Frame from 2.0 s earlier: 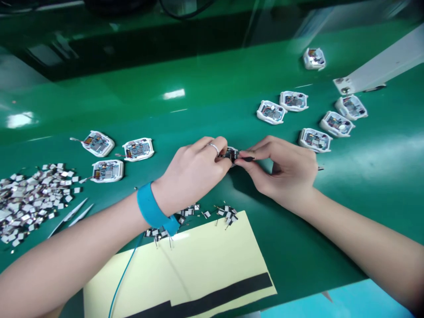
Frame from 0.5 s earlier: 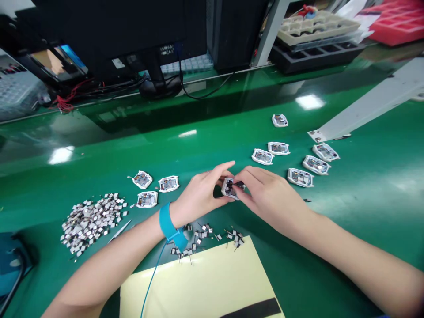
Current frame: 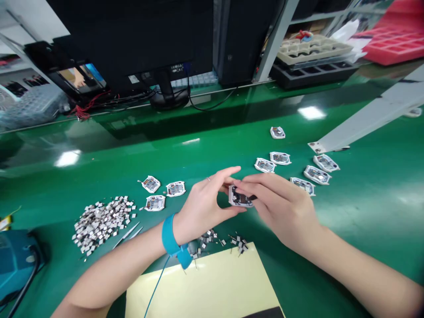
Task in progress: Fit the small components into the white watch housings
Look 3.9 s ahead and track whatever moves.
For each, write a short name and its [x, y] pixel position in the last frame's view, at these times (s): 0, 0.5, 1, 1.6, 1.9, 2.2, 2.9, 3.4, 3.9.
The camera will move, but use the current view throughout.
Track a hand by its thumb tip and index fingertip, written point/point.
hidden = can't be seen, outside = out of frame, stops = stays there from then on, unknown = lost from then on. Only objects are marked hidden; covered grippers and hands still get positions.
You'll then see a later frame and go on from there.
white watch housing: [241, 196] [239, 194] [236, 199] [201, 192] [181, 197] stops
white watch housing: [278, 133] [278, 133] [278, 133] [278, 133] [264, 136] [265, 135] [235, 205] stops
white watch housing: [175, 188] [175, 188] [175, 188] [175, 188] [156, 184] stops
left hand: [244, 208]/[242, 167] [247, 211]/[239, 168] [243, 214]/[237, 178] [202, 200]/[202, 181] [176, 207]/[180, 193] [176, 222]/[178, 224] [226, 211]/[232, 212] [230, 206]/[233, 209] [236, 204]/[232, 212]
right hand: [252, 186]/[239, 186] [245, 185]/[243, 190] [243, 192]/[242, 197] [268, 123]/[252, 127] [268, 133]/[260, 131] [267, 140]/[260, 131] [236, 205]/[231, 200] [248, 203]/[242, 191] [239, 211]/[235, 196]

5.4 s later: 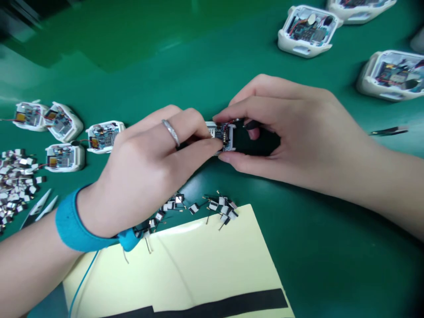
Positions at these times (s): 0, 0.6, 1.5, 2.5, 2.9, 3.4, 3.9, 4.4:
white watch housing: [221, 138] [216, 138] [218, 137] [186, 130] hidden hidden hidden hidden
thin black stick tool: hidden [243, 123] [239, 117] [202, 132] hidden hidden hidden hidden
left hand: [218, 141]/[215, 150] [207, 148]/[213, 148] [205, 154]/[216, 147] unknown
right hand: [225, 154]/[217, 125] [236, 137]/[235, 130] [229, 126]/[243, 128] unknown

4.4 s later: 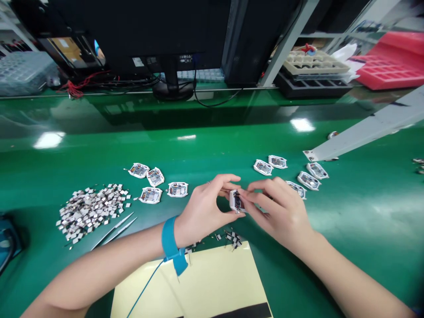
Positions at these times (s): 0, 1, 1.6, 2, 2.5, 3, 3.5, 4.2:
white watch housing: [237, 201] [239, 205] [208, 174] [184, 181] stops
white watch housing: [263, 167] [263, 167] [263, 167] [256, 184] [249, 192] [248, 191] [247, 194] [235, 190]
small wired component: hidden hidden hidden hidden hidden [184, 222] [192, 217] [218, 201]
left hand: [245, 216]/[242, 181] [244, 221]/[242, 186] [213, 186]/[213, 166] [188, 189]/[190, 175] [191, 220]/[193, 227] [182, 220]/[190, 212] [195, 220]/[191, 221] [213, 204]/[218, 204]
right hand: [244, 196]/[245, 199] [244, 197]/[243, 201] [261, 172]/[261, 159] [255, 190]/[258, 181] [251, 195]/[247, 191] [254, 190]/[252, 190] [252, 191]/[254, 193] [249, 193]/[249, 194]

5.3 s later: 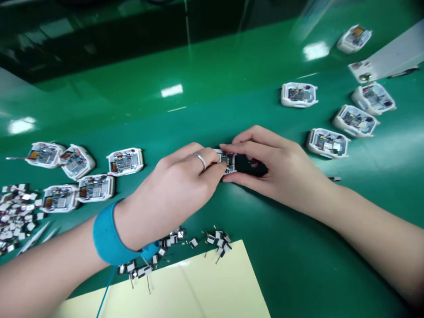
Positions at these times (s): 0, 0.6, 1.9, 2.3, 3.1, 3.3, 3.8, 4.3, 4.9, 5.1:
white watch housing: [225, 162] [226, 163] [228, 163] [228, 164] [227, 165] [226, 164] [225, 163] [225, 164] [212, 172] [219, 172]
thin black stick tool: hidden hidden hidden hidden hidden [280, 150] [252, 160] [244, 165] [241, 163] [229, 173]
left hand: [221, 170]/[218, 173] [221, 172]/[221, 175] [230, 165]/[222, 174] [229, 165]/[222, 171] [226, 165]/[222, 172] [220, 168]/[221, 173] [216, 170]/[218, 174] [214, 173]/[217, 171] [202, 177]/[240, 115] [214, 179]/[239, 127]
right hand: [226, 177]/[220, 149] [227, 177]/[220, 153] [227, 177]/[224, 153] [227, 178]/[224, 153] [264, 153]/[238, 152] [263, 154]/[252, 133] [242, 169]/[250, 168] [233, 168]/[246, 178] [232, 166]/[228, 168] [225, 172]/[226, 173]

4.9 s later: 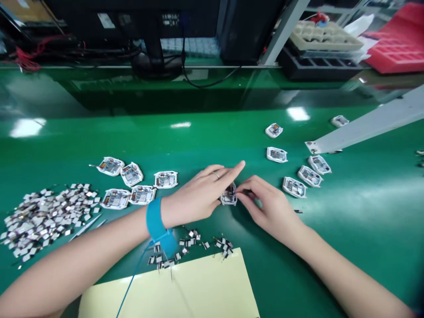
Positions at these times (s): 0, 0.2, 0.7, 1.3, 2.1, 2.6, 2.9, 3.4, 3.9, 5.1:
white watch housing: [229, 194] [231, 195] [235, 198] [238, 205] [224, 217] [213, 209] [197, 195] [181, 193] stops
white watch housing: [274, 131] [274, 131] [274, 131] [274, 131] [274, 131] [274, 131] [274, 131] [250, 146] [239, 188] [245, 194]
thin black stick tool: [245, 192] [237, 197] [244, 196] [256, 206] hidden hidden hidden hidden hidden hidden
left hand: [220, 197]/[248, 168] [226, 200]/[245, 171] [237, 212]/[247, 165] [243, 222]/[246, 167] [233, 236]/[224, 191] [223, 220]/[216, 187] [199, 204]/[202, 186] [182, 227]/[191, 229] [166, 219]/[175, 213] [250, 194]/[255, 190]
right hand: [240, 192]/[238, 193] [235, 196]/[234, 197] [246, 194]/[243, 197] [253, 196]/[238, 198] [231, 206]/[235, 210] [217, 209]/[219, 214] [245, 143]/[240, 131] [249, 154]/[252, 144] [247, 193]/[238, 187] [261, 203]/[258, 197]

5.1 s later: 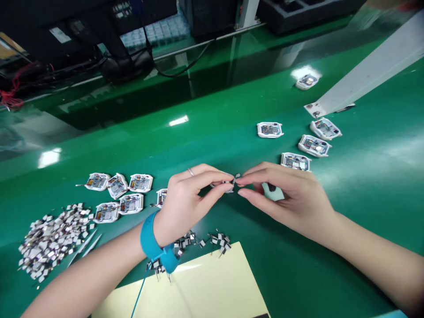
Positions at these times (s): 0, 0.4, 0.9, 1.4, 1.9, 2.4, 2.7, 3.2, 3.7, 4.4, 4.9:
white watch housing: [227, 185] [222, 183] [226, 182] [227, 188] [231, 191] [230, 190] [229, 190] [230, 190] [219, 187] [211, 189] [210, 190]
thin black stick tool: hidden hidden hidden hidden hidden hidden hidden hidden [258, 179] [241, 185] [243, 180]
left hand: [231, 185]/[235, 180] [222, 190]/[228, 189] [219, 186]/[227, 186] [223, 187]/[224, 190] [225, 187]/[223, 190] [224, 188]/[222, 192] [224, 186]/[223, 192] [224, 188]/[222, 193] [225, 188]/[223, 190] [220, 189]/[218, 193] [219, 187]/[220, 192]
right hand: [244, 193]/[237, 187] [232, 194]/[230, 180] [229, 192]/[224, 174] [229, 193]/[223, 175] [231, 193]/[224, 176] [230, 193]/[225, 178] [230, 193]/[225, 178] [230, 193]/[225, 178] [251, 180]/[245, 173] [234, 190]/[236, 190] [236, 181]/[241, 185]

